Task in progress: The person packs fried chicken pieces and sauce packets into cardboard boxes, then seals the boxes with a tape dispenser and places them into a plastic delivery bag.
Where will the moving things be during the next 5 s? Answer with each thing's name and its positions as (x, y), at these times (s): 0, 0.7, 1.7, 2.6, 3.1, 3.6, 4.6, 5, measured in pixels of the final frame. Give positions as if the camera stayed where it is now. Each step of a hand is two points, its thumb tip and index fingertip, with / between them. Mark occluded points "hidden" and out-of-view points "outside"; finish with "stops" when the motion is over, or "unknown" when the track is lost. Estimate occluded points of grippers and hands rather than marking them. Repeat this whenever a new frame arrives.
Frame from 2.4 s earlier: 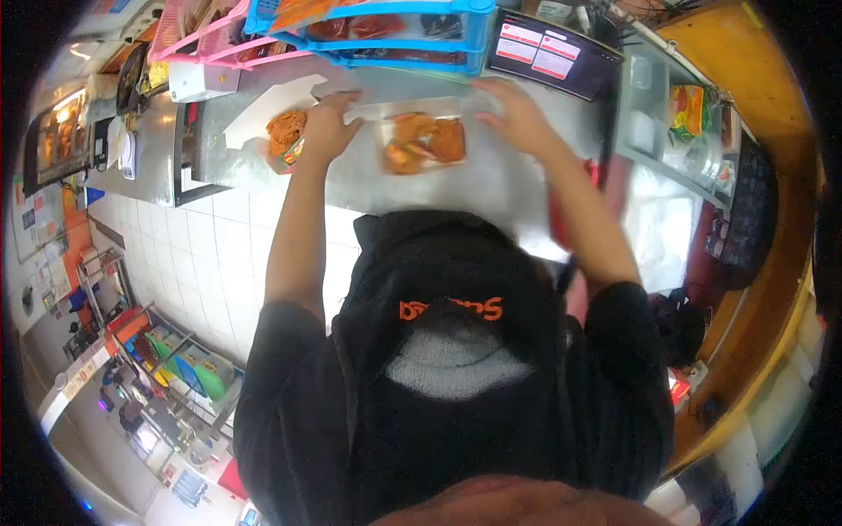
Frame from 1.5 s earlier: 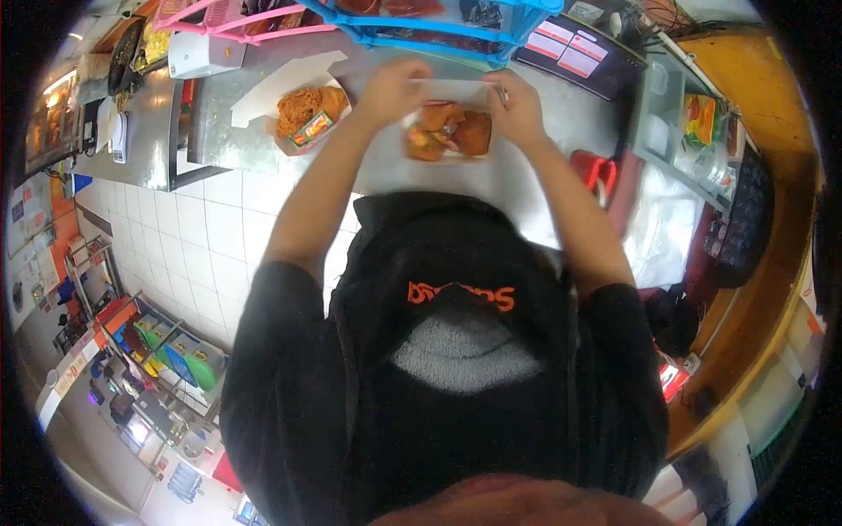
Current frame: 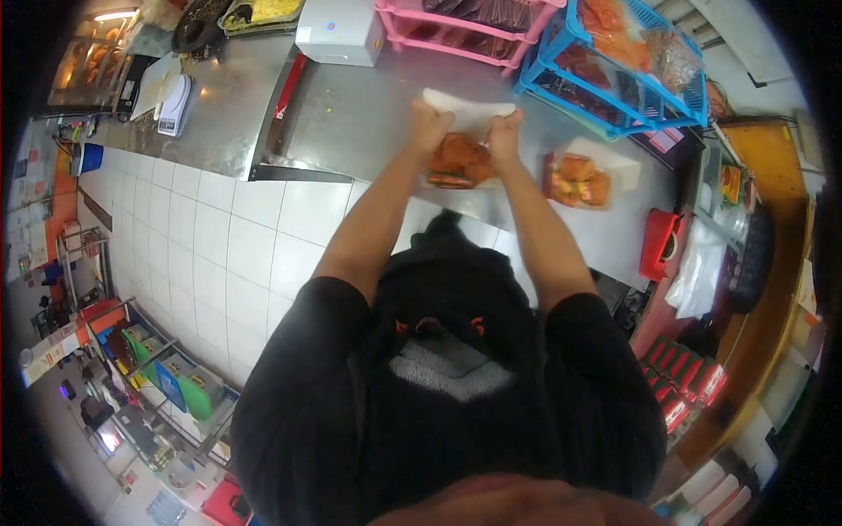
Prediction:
smaller cardboard chicken box: (463, 151) (451, 137) stops
paper order receipt: hidden hidden hidden (517, 341) (599, 262) (607, 236) (605, 244) (605, 244)
black pen: hidden hidden hidden hidden (686, 220) (691, 237) (624, 248) (626, 251)
left hand: (444, 114)/(437, 107) (418, 88)/(418, 60) unknown
right hand: (491, 116)/(495, 110) (461, 95)/(465, 82) (403, 267)/(406, 267) (519, 340)/(509, 338) (620, 279)/(626, 272) (682, 242)/(689, 239) (615, 245)/(623, 245) (616, 246)/(623, 249)

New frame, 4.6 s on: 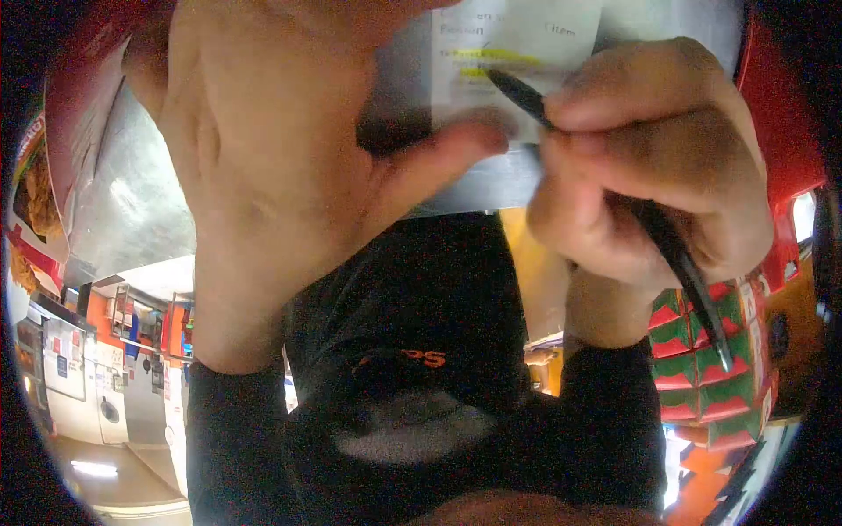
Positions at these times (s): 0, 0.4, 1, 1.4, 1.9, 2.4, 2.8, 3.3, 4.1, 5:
larger cardboard chicken box: (53, 171) (53, 171) (53, 171) (53, 171) (53, 171) (53, 171) hidden (59, 103) (64, 152) (82, 141)
paper order receipt: (507, 66) (504, 66) outside (526, 34) hidden (700, 96) stops
black pen: (618, 191) (618, 226) hidden hidden hidden hidden hidden hidden hidden hidden
left hand: (485, 107)/outside (456, 112)/outside (465, 104)/outside (487, 171)/(532, 20) (710, 144)/(777, 80) unknown
right hand: (551, 113)/(620, 134) (542, 156)/(612, 178) (762, 386)/(777, 380) unknown

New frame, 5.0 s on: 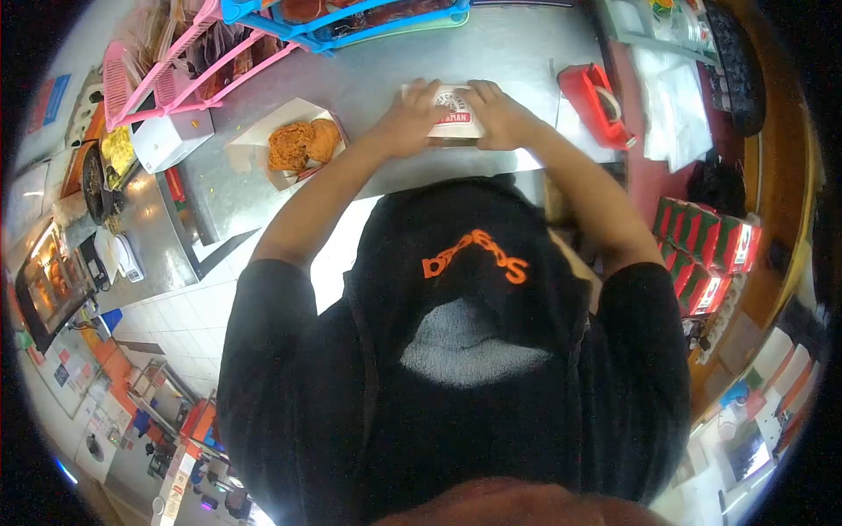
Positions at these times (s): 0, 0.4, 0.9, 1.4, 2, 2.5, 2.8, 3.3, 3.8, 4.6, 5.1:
larger cardboard chicken box: (451, 114) (449, 116) (449, 117) (450, 99) (458, 95) (463, 108) (461, 114) (467, 111) (471, 136) (505, 98) (505, 98)
left hand: (434, 144)/(445, 109) (448, 146)/(456, 116) (435, 141)/(456, 117) (468, 139)/(466, 105) (479, 130)/(475, 89) (499, 137)/(483, 92) (507, 136)/(484, 94) (486, 139)/(469, 94) (486, 159)/(481, 113) (235, 154)/(213, 133) (283, 189)/(260, 161)
right hand: (481, 142)/(462, 90) (469, 147)/(461, 93) (478, 140)/(460, 88) (558, 111)/(580, 83) (644, 151)/(642, 156) (615, 151)/(612, 153) (492, 124)/(499, 119) (494, 125)/(506, 124) (501, 138)/(473, 94) (310, 112)/(299, 85) (335, 141)/(324, 129)

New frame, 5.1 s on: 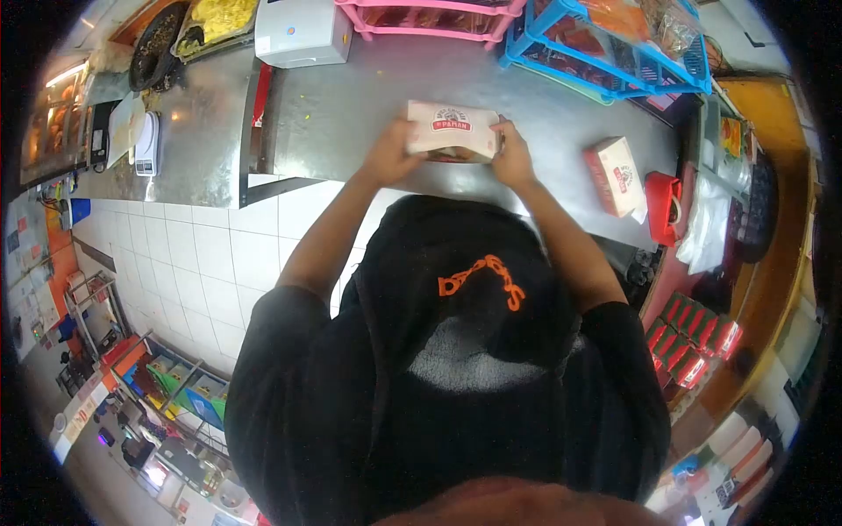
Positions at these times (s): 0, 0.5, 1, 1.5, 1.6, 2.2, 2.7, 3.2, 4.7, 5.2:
left hand: (421, 157)/(413, 117) (412, 134)/(404, 127) (412, 133)/(410, 129) (411, 131)/(411, 130) (411, 131)/(410, 130) (409, 104)/(398, 77) (423, 161)/(421, 130) (422, 140)/(420, 119) (451, 168)/(458, 141) (449, 168)/(465, 139)
right hand: (495, 143)/(494, 128) (469, 138)/(469, 117) (461, 124)/(461, 106) (457, 148)/(447, 130) (459, 162)/(447, 145) (514, 114)/(516, 91) (496, 147)/(495, 131) (484, 170)/(496, 126) (479, 169)/(467, 113) (480, 163)/(478, 119)

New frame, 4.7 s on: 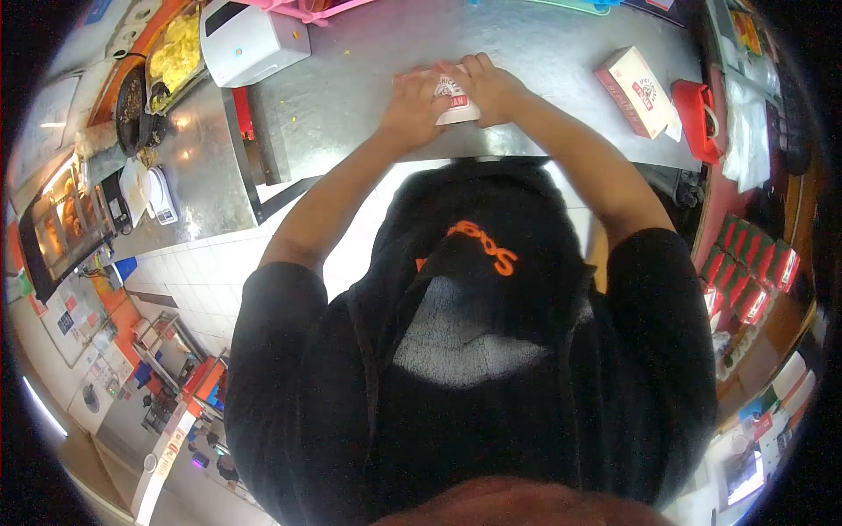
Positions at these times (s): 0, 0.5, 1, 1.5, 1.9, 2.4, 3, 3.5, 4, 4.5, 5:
smaller cardboard chicken box: (447, 97) (445, 99) (512, 67) (526, 59) (491, 62) (493, 63) (481, 71) (505, 73) (530, 68) (511, 73) (511, 73)
clear plastic bag: hidden hidden hidden hidden hidden hidden hidden hidden (752, 136) (771, 149) (780, 188)
left hand: (447, 127)/(446, 96) (446, 127)/(453, 91) (538, 94)/(513, 61) (551, 82)/(534, 50) (522, 84)/(505, 52) (520, 84)/(499, 52) (488, 79)/(462, 47) (530, 100)/(517, 64) (564, 77)/(551, 59) (586, 92)/(573, 76) (760, 164)/(769, 129)
right hand: (480, 119)/(445, 65) (478, 112)/(459, 67) (657, 231)/(650, 215) (715, 146)/(715, 152) (717, 165)/(718, 170) (525, 78)/(530, 79) (490, 70)/(507, 66) (672, 125)/(678, 124) (747, 147)/(744, 141) (786, 165)/(785, 165) unknown

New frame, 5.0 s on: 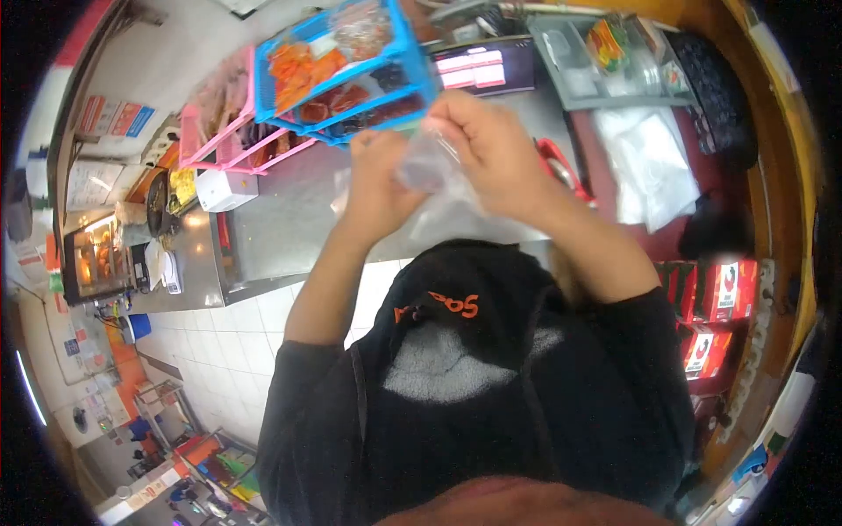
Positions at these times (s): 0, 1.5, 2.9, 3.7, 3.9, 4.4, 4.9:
clear plastic bag: (447, 197) (260, 221) (232, 291) stops
left hand: (441, 190)/(424, 150) (252, 283)/(245, 268) (215, 267)/(219, 273) (218, 268)/(219, 273) (219, 269)/(221, 274) (214, 267)/(222, 271) (221, 270)/(224, 273)
right hand: (430, 129)/(433, 129) (252, 236)/(258, 226) (223, 272)/(233, 268) (220, 269)/(224, 261) (222, 272)/(227, 264) (216, 278)/(218, 272) (217, 277)/(220, 268)

